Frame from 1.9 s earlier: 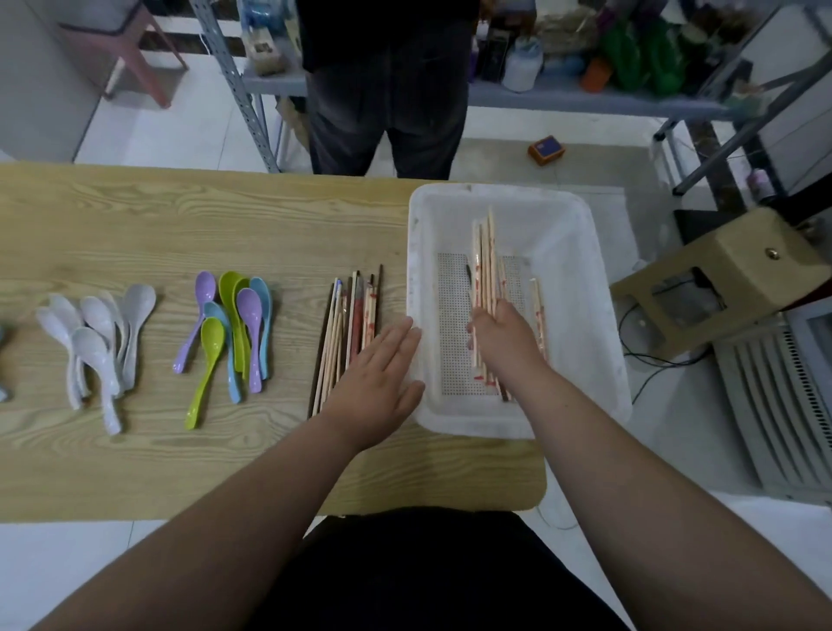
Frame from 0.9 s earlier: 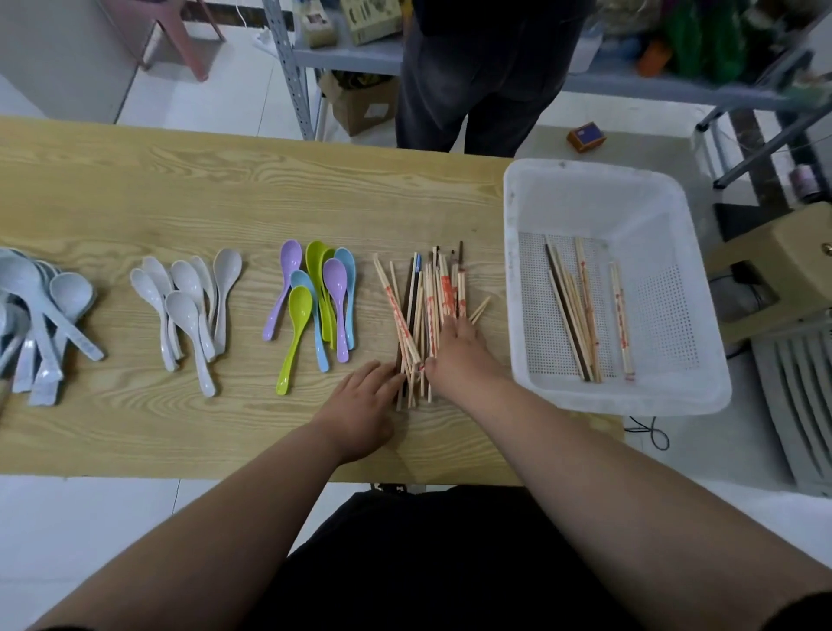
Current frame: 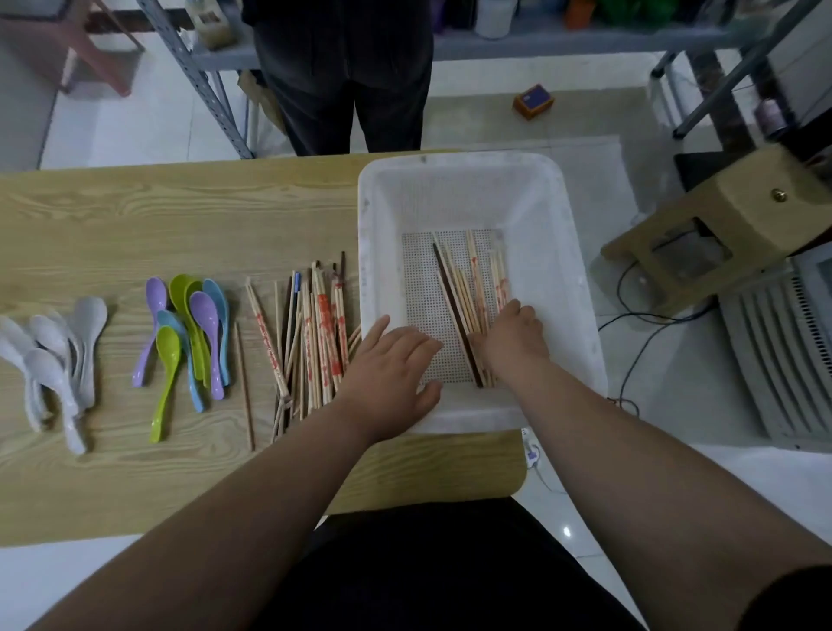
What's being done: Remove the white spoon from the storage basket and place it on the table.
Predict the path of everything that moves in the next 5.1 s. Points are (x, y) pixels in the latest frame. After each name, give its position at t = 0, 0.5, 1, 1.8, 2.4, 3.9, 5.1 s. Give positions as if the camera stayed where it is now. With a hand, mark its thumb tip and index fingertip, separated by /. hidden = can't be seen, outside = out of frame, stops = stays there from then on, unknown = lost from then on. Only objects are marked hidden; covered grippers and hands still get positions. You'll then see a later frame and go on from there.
bunch of pale wooden chopsticks: (478, 304) (466, 307) (462, 280) (293, 338) (317, 349) (299, 359) (299, 359)
few dark and pale chopsticks: (458, 315) (458, 315) (458, 315) (458, 315) (458, 315) (459, 283) (289, 376)
white plastic storage basket: (477, 293) (478, 293) (475, 297) (468, 298) (480, 294) (445, 297) (508, 281)
left hand: (435, 382)/(432, 345) (431, 379)/(432, 350) (397, 395)/(399, 357) (273, 444)/(289, 389) (314, 390)/(316, 346) (457, 316)/(450, 325) (282, 420)/(266, 382)
right hand: (472, 331)/(514, 309) (477, 335)/(476, 334) (456, 300)/(459, 305) (334, 379)/(327, 327) (361, 312)/(358, 286) (518, 355)/(510, 342) (345, 375)/(386, 320)

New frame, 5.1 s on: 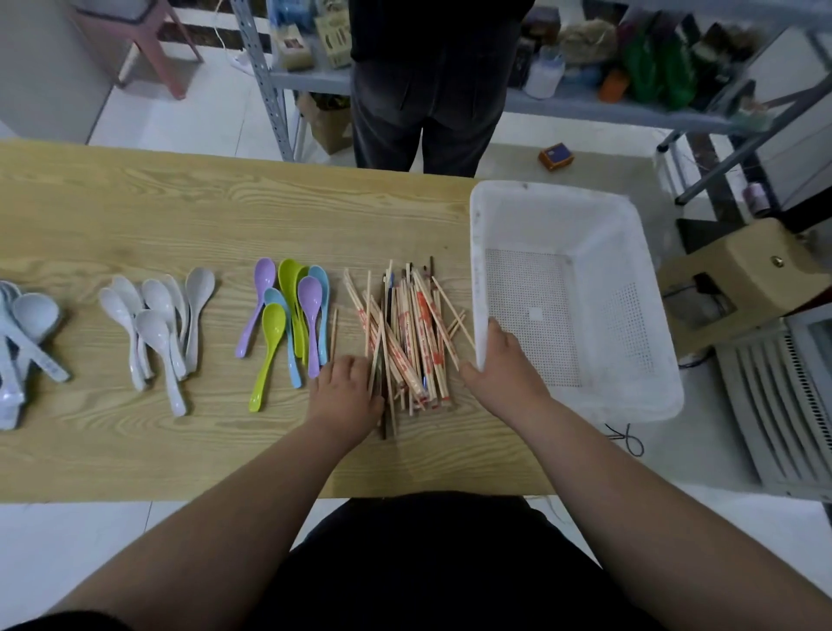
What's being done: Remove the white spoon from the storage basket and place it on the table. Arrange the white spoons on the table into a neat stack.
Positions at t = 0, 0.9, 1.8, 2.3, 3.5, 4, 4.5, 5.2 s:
white plastic storage basket: (569, 302) (554, 276) stops
left hand: (378, 399)/(361, 364) (391, 409)/(386, 356) outside/(310, 608) outside outside outside outside outside
right hand: (460, 358)/(494, 315) (462, 368)/(485, 312) (414, 544)/(385, 530) outside outside outside (15, 344)/(20, 341) outside

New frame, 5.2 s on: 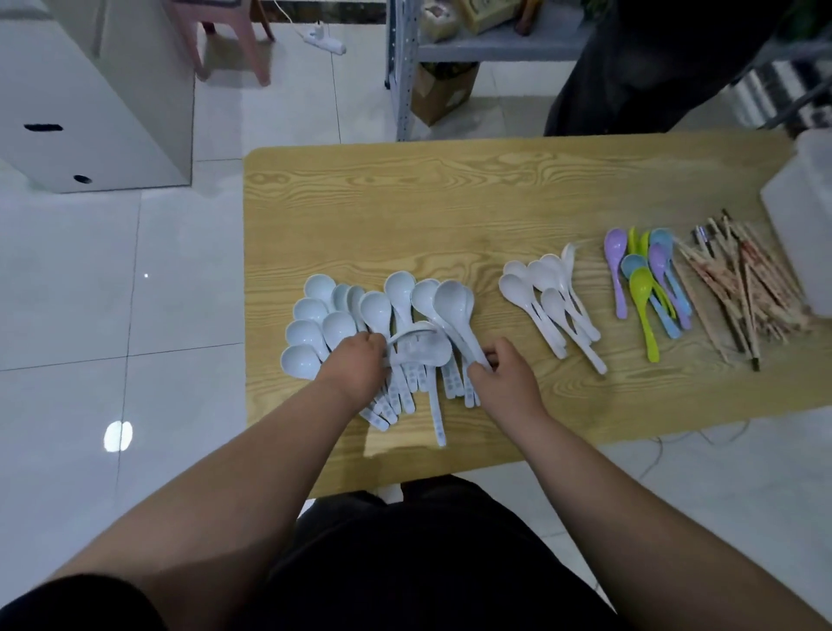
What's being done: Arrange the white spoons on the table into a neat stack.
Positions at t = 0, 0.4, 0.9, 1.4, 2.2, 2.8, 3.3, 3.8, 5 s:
bunch of three white spoons: (429, 336) (385, 321) (373, 338) (351, 368) (357, 315) (368, 215) (371, 206) (371, 219) (378, 216)
left hand: (378, 362)/(375, 355) (406, 352)/(416, 346) (367, 352)/(350, 365) (328, 298)/(338, 278) (321, 270)/(311, 256) (337, 212)/(342, 197) (343, 203)/(342, 183) (354, 214)/(351, 194) (408, 286)/(406, 263)
right hand: (474, 364)/(471, 356) (392, 333)/(386, 322) (364, 333)/(348, 342) (342, 368)/(328, 378) (390, 325)/(367, 343) (403, 217)/(397, 210) (402, 206)/(401, 192) (399, 221)/(397, 202) (454, 318)/(466, 289)

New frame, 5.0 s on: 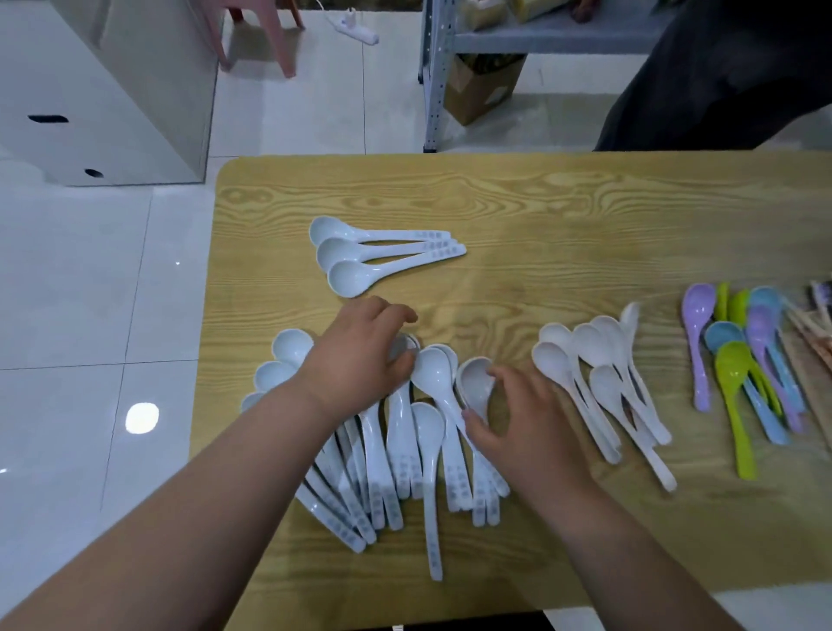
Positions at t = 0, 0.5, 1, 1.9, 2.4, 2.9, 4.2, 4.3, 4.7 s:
bunch of three white spoons: (377, 252) (377, 252) (377, 252) (377, 252) (377, 252) (377, 252) (367, 238) (369, 240) (372, 246)
bunch of nested white spoons: (465, 414) (474, 417) (485, 423) (254, 500) (253, 531) (393, 416) (380, 274) stops
left hand: (406, 355)/(407, 322) (426, 365)/(429, 356) (459, 373)/(448, 344) (178, 392)/(245, 399) (187, 420)/(192, 393) (350, 403)/(357, 362) (344, 277)/(333, 265) (344, 272)/(330, 250) (345, 274)/(337, 231)
right hand: (465, 408)/(486, 364) (484, 440)/(482, 429) (502, 461)/(493, 422) (269, 528)/(244, 517) (274, 533)/(252, 567) (457, 428)/(428, 414) (419, 284)/(411, 266) (417, 279)/(409, 259) (400, 273)/(408, 233)

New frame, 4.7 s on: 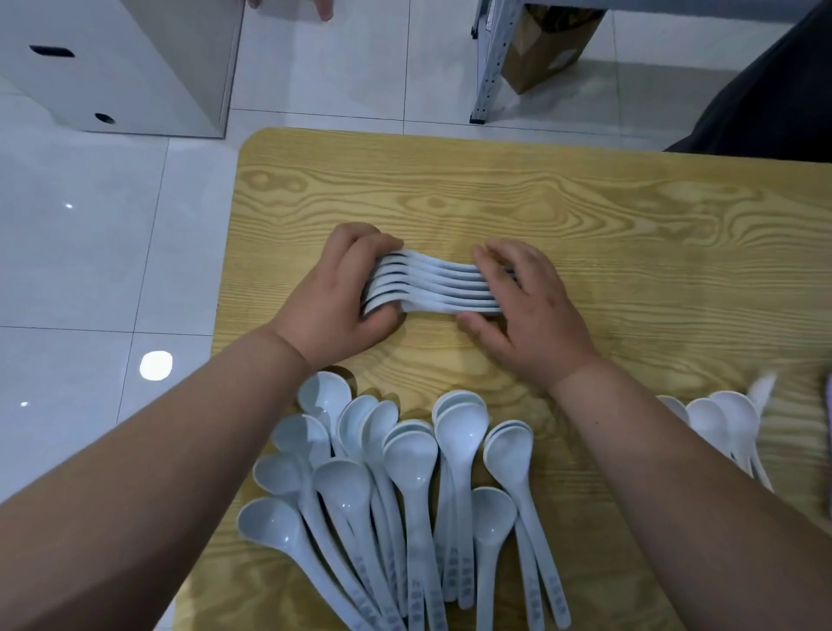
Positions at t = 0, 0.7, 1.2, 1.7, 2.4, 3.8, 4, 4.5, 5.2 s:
bunch of four white spoons: (524, 505) (524, 505) (524, 505) (524, 505) (524, 505) (512, 482) (533, 502) (523, 560) (470, 511)
left hand: (396, 302)/(389, 243) (410, 302)/(399, 246) (411, 316)/(405, 246) (413, 313)/(403, 246) (415, 320)/(401, 244) (449, 412)/(460, 406) (469, 450)/(492, 437) (478, 479)/(501, 478) (407, 478)/(434, 444)
right hand: (465, 305)/(478, 250) (470, 312)/(479, 255) (457, 314)/(477, 259) (457, 308)/(478, 259) (460, 318)/(477, 241) (537, 567)/(532, 495) (563, 556)/(549, 493) outside/(558, 582) (518, 549)/(483, 529)

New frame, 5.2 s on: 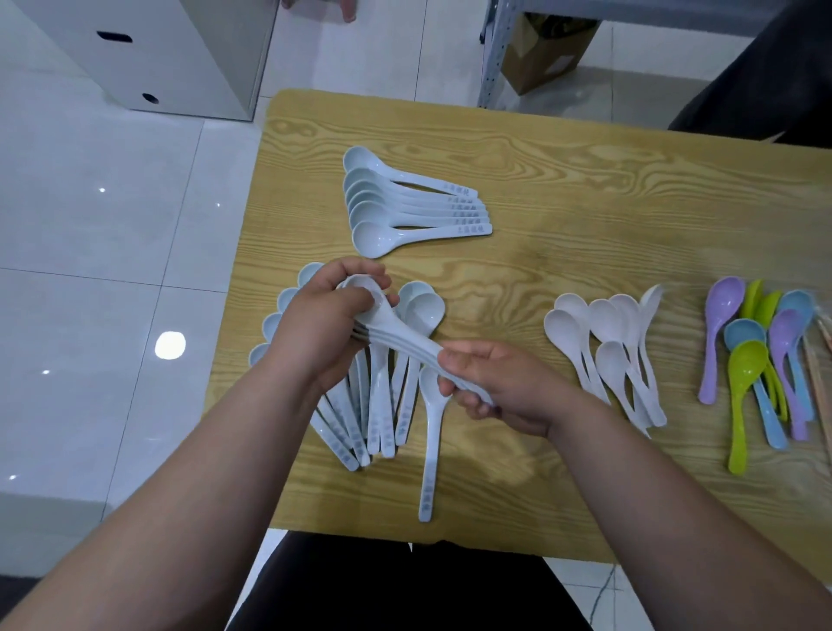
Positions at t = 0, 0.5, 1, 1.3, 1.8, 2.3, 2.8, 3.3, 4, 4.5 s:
bunch of three white spoons: (410, 190) (410, 190) (412, 187) (422, 207) (412, 205) (414, 210) (414, 210) (416, 211) (413, 206) (411, 204)
bunch of four white spoons: (410, 338) (410, 178) (395, 143) (408, 173) (404, 179) (411, 187) (413, 186) (414, 184) (407, 177) (408, 176)
left hand: (366, 306)/(383, 276) (349, 185)/(343, 159) (387, 239)/(388, 222) (385, 222)/(377, 209) (389, 230)/(383, 164) (399, 241)/(382, 166) (400, 236)/(382, 167) (405, 235)/(388, 168) (400, 215)/(382, 165) (399, 277)/(407, 254)
right hand: (438, 357)/(418, 352) (443, 207)/(433, 178) (421, 163)/(413, 132) (429, 192)/(417, 161) (420, 238)/(425, 179) (416, 239)/(435, 182) (418, 238)/(435, 182) (415, 242)/(433, 167) (411, 229)/(433, 164) (441, 301)/(455, 268)

